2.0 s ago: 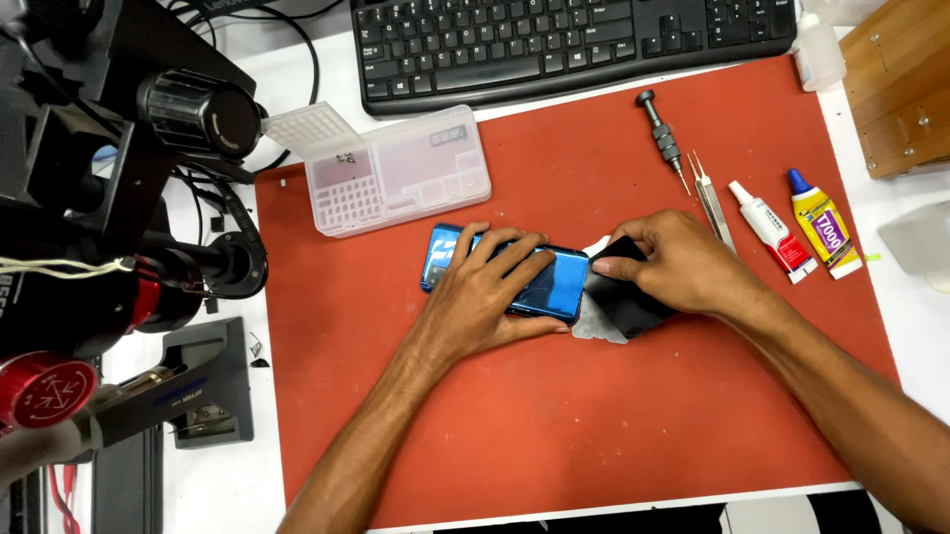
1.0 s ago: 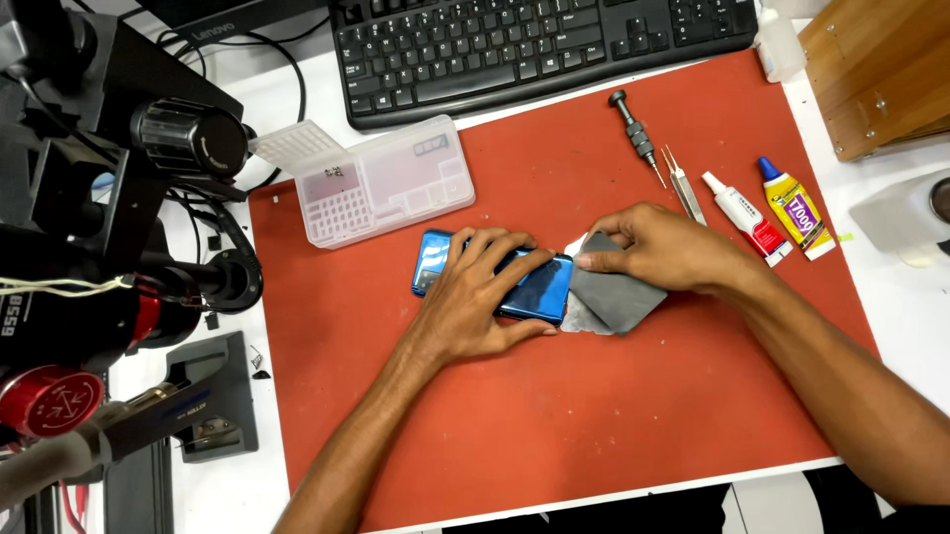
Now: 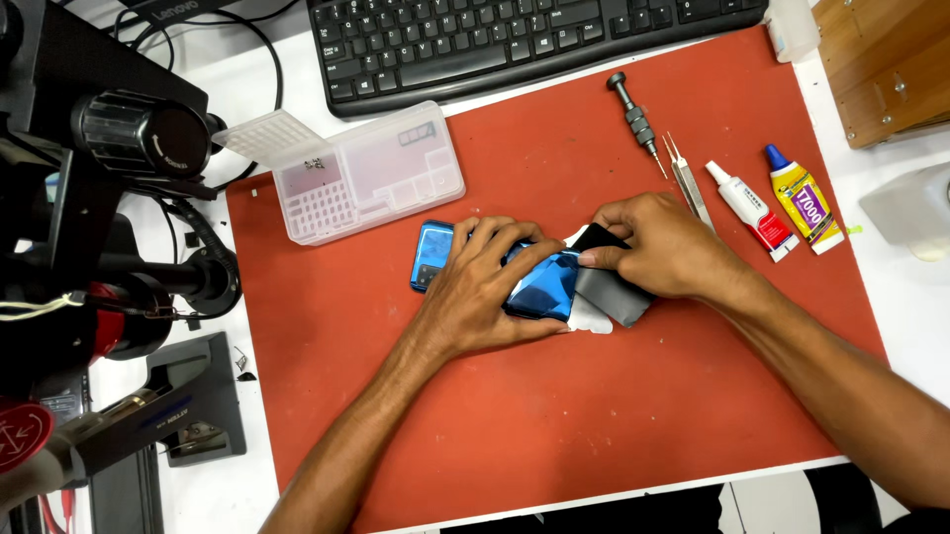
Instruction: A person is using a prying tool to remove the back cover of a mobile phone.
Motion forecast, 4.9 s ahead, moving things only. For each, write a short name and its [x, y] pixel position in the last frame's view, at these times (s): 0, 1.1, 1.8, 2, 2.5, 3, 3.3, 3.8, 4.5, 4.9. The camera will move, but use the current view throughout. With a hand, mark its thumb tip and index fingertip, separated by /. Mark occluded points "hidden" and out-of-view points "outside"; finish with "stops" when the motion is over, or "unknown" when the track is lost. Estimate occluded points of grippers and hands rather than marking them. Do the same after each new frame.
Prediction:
right hand: [592, 260]/[592, 254] [590, 267]/[591, 261] [598, 276]/[612, 268] [600, 282]/[627, 280] [596, 272]/[604, 269] [589, 267]/[589, 263] [585, 270]/[587, 259] [599, 278]/[602, 232] [587, 257]/[588, 237] [593, 261]/[595, 244]

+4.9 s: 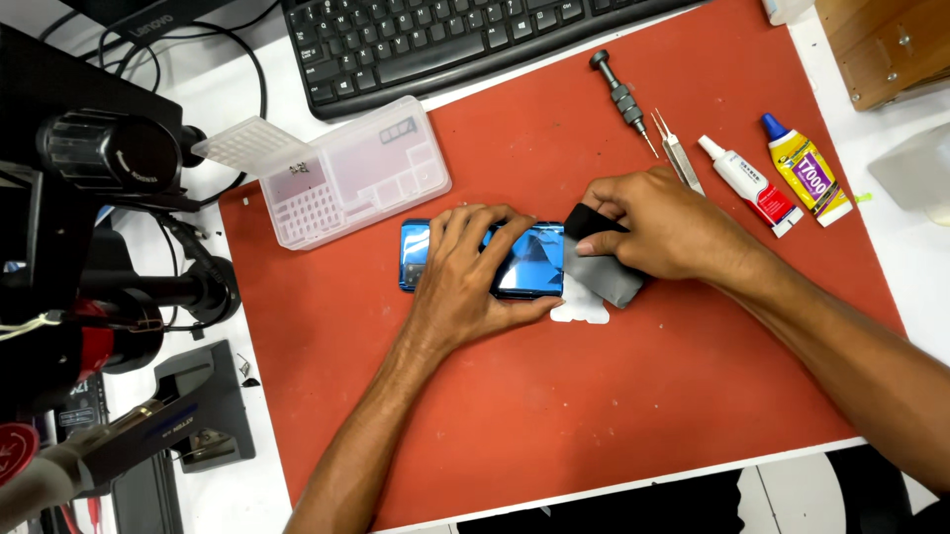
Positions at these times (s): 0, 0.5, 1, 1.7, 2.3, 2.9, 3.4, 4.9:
left hand: [557, 299]/[539, 218] [557, 302]/[543, 220] [557, 303]/[538, 221] [542, 310]/[530, 229] [526, 301]/[515, 218] [525, 303]/[508, 221] [558, 298]/[521, 215] [562, 296]/[512, 218]

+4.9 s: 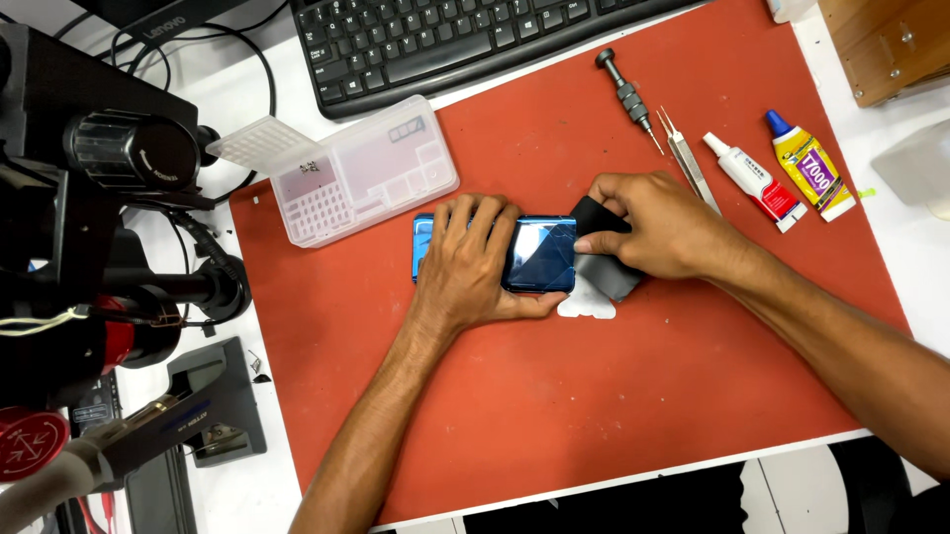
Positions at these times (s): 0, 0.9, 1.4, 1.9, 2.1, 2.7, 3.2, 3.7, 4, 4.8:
black plastic prying card: [609, 251] [609, 257] [608, 250] [603, 237] [603, 239] [603, 238] [596, 238] [604, 233] [601, 231] [603, 239]
right hand: [586, 248]/[590, 228] [587, 256]/[591, 233] [590, 253]/[592, 212] [593, 241]/[580, 179] [595, 249]/[590, 180] [586, 245]/[577, 190] [578, 244]/[574, 187] [598, 243]/[600, 214] [604, 237]/[602, 201] [586, 231]/[590, 197]

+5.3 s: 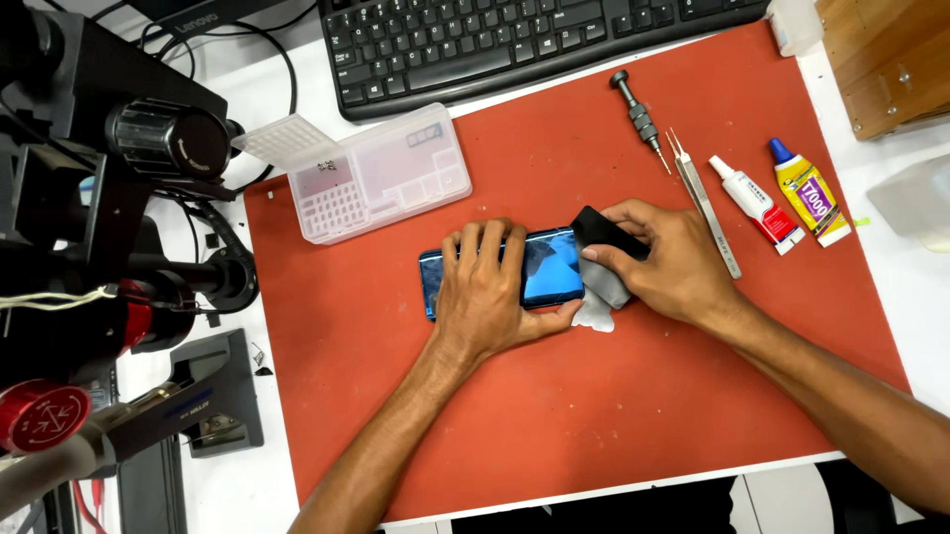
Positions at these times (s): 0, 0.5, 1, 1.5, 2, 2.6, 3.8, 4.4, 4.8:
black plastic prying card: [610, 257] [613, 262] [606, 264] [612, 261] [622, 278] [613, 272] [608, 275] [606, 269] [615, 244]
right hand: [591, 247]/[597, 217] [597, 258]/[592, 229] [593, 259]/[587, 231] [589, 260]/[590, 196] [601, 278]/[598, 237] [595, 265]/[592, 252] [584, 273]/[574, 220] [587, 272]/[582, 220] [596, 260]/[590, 200]

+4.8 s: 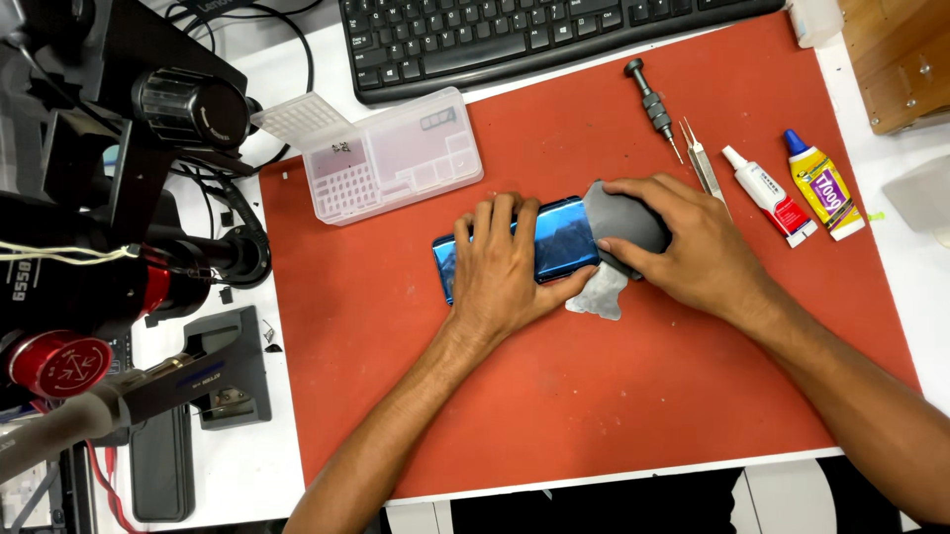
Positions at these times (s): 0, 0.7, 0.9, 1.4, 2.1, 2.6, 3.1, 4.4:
blue smartphone: [517, 251] [517, 269] [515, 266] [514, 270] [530, 250] [528, 250] [528, 252] [531, 244]
black plastic prying card: [626, 230] [632, 273] [631, 272] [628, 279] [646, 262] [643, 262] [635, 264] [638, 249]
left hand: [591, 274]/[539, 210] [586, 306]/[547, 232] [587, 305]/[545, 231] [579, 309]/[545, 234] [598, 284]/[556, 208] [598, 284]/[555, 202] [597, 282]/[555, 204] [574, 272]/[557, 201]
right hand: [607, 245]/[604, 186] [605, 259]/[606, 261] [604, 267]/[602, 274] [607, 273]/[607, 279] [622, 255]/[625, 265] [624, 253]/[623, 262] [618, 256]/[623, 263] [629, 251]/[628, 201]

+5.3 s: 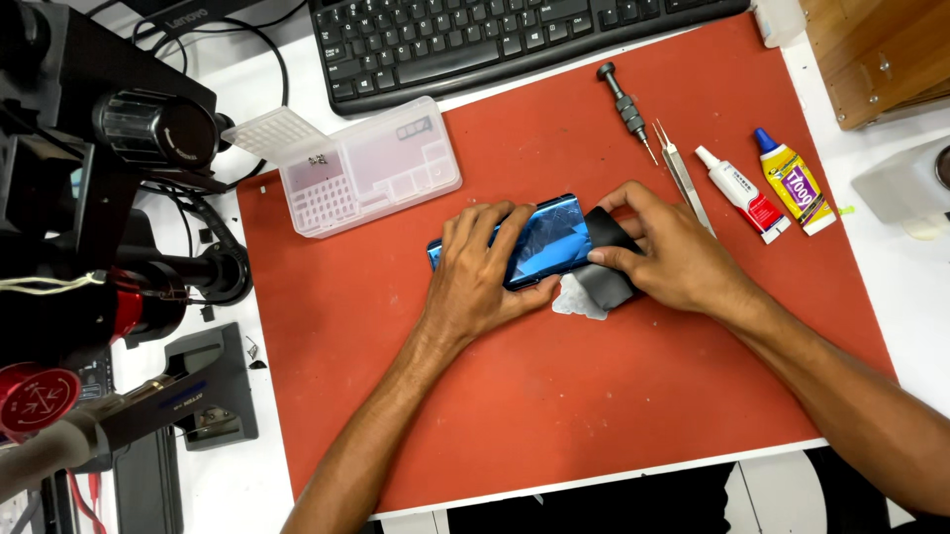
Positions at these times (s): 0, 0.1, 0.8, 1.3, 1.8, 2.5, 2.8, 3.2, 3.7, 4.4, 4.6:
black plastic prying card: [609, 258] [607, 259] [604, 258] [605, 260] [597, 263] [594, 247] [595, 248] [594, 245] [596, 241] [593, 245] [599, 251]
left hand: [555, 276]/[534, 205] [554, 278]/[536, 206] [552, 275]/[535, 208] [551, 274]/[528, 204] [551, 277]/[531, 209] [548, 276]/[509, 212] [549, 274]/[508, 219] [541, 277]/[507, 215] [542, 271]/[515, 217] stops
right hand: [600, 259]/[598, 213] [601, 260]/[599, 212] [594, 259]/[597, 213] [599, 262]/[600, 217] [591, 265]/[591, 219] [606, 242]/[609, 213] [603, 244]/[605, 220] [602, 240]/[601, 221] [601, 239]/[595, 230] [602, 242]/[601, 241] [612, 244]/[609, 249]

